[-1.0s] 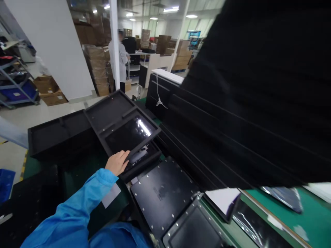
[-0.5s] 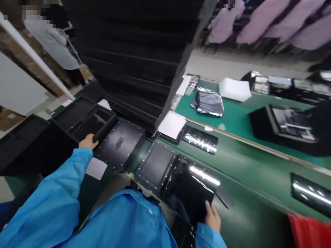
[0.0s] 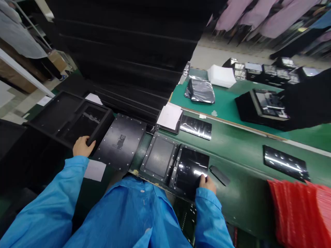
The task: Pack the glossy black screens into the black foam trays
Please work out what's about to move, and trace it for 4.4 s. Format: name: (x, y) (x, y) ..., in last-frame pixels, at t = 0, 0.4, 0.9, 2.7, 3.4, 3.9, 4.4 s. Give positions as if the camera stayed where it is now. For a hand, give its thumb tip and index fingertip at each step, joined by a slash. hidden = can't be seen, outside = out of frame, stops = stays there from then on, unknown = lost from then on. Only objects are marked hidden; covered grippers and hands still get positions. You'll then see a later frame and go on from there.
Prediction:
black studded fixture lid: (159, 157) (159, 157) (159, 157) (173, 153) (206, 178) (201, 170) hidden
black studded fixture lid: (121, 142) (121, 142) (121, 142) (121, 142) (121, 142) (131, 150) (190, 175)
left hand: (92, 140)/(88, 136) (170, 180)/(169, 167) (183, 168)/(177, 155) (175, 166)/(169, 152) (194, 209)/(193, 192) (123, 144)/(117, 140) (180, 160)/(177, 162)
right hand: (200, 174)/(201, 174) (196, 190)/(200, 185) (202, 178)/(202, 170) unknown

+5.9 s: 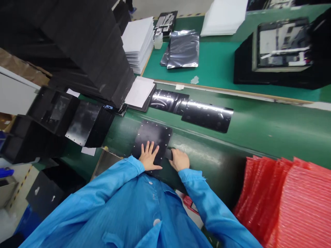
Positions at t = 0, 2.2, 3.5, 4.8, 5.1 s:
glossy black screen: hidden (182, 148) (150, 146) (141, 142) (150, 137)
black studded fixture lid: (151, 145) (124, 135) (124, 135) (124, 134) (128, 143)
small flat pry tool: (169, 154) hidden (177, 155) stops
left hand: (160, 167)/(158, 146) (66, 121)/(62, 121) (141, 145)/(141, 132) (117, 127)/(116, 124) (126, 153)/(132, 150)
right hand: (170, 157)/(170, 151) (188, 141)/(190, 142) (157, 155)/(167, 148) (139, 142)/(141, 137) (133, 143)/(137, 146)

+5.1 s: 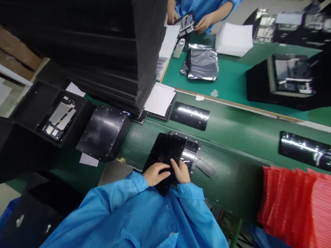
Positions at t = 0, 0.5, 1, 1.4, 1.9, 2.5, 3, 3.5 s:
black studded fixture lid: (164, 160) (188, 164) (177, 159) (177, 159) hidden hidden hidden hidden
black studded fixture lid: (102, 132) (102, 132) (109, 139) (165, 162) (187, 162) (182, 158) (184, 161) (156, 149)
small flat pry tool: (205, 168) (205, 168) (205, 168) (205, 168) (202, 165) (199, 167) (208, 166) (215, 168)
left hand: (168, 174)/(170, 168) (182, 186)/(181, 178) (102, 139)/(94, 135) (152, 153)/(150, 149) (194, 179)/(190, 162) (201, 191)/(191, 162) (196, 189)/(194, 161) (156, 162)/(155, 144)
right hand: (171, 159)/(169, 162) (208, 166)/(201, 165) (127, 149)/(128, 145) (177, 169)/(176, 168) (206, 170)/(209, 164) (208, 173)/(207, 171) (209, 171)/(211, 162) (209, 172)/(192, 164)

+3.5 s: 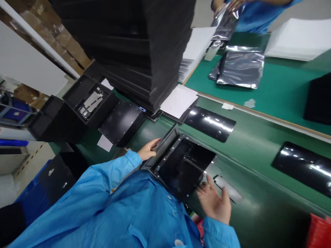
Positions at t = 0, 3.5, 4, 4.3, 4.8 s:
black studded fixture lid: (161, 147) (153, 141) stops
black studded fixture base: (184, 169) (182, 162) (183, 163) (187, 167) (192, 172)
left hand: (157, 155)/(161, 140) (86, 106)/(83, 98) (160, 169)/(164, 156) (176, 153)/(176, 141) (185, 148)/(182, 138)
right hand: (211, 183)/(196, 171) (177, 184)/(189, 186) (182, 189)/(189, 188) (195, 172)/(206, 165) (211, 153)/(210, 150)

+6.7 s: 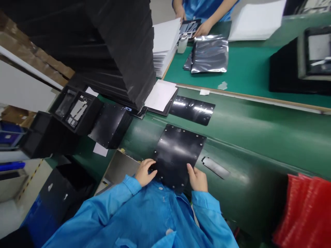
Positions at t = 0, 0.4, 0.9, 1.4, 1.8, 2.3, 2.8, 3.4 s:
black studded fixture lid: (177, 157) (174, 157) (171, 147) (171, 147) hidden hidden hidden hidden
black studded fixture lid: (108, 125) (108, 125) (116, 124) (132, 139) (173, 154) (176, 152) (176, 154) hidden
small flat pry tool: (216, 167) (216, 167) (216, 167) (216, 167) (216, 167) (203, 166) (208, 164) (213, 168)
left hand: (154, 170)/(154, 162) (152, 173)/(150, 157) (101, 125)/(95, 121) unknown
right hand: (187, 165)/(189, 176) (190, 164)/(194, 175) (137, 143)/(142, 149) (137, 142)/(143, 148) (192, 179)/(195, 176) (202, 166)/(208, 162) (203, 166)/(203, 156) (214, 174)/(221, 167)

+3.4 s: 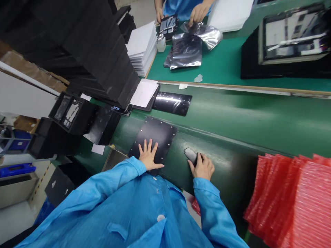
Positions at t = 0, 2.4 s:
small flat pry tool: (191, 155) (176, 150)
right hand: (190, 159)/(197, 153) (163, 144)/(160, 146)

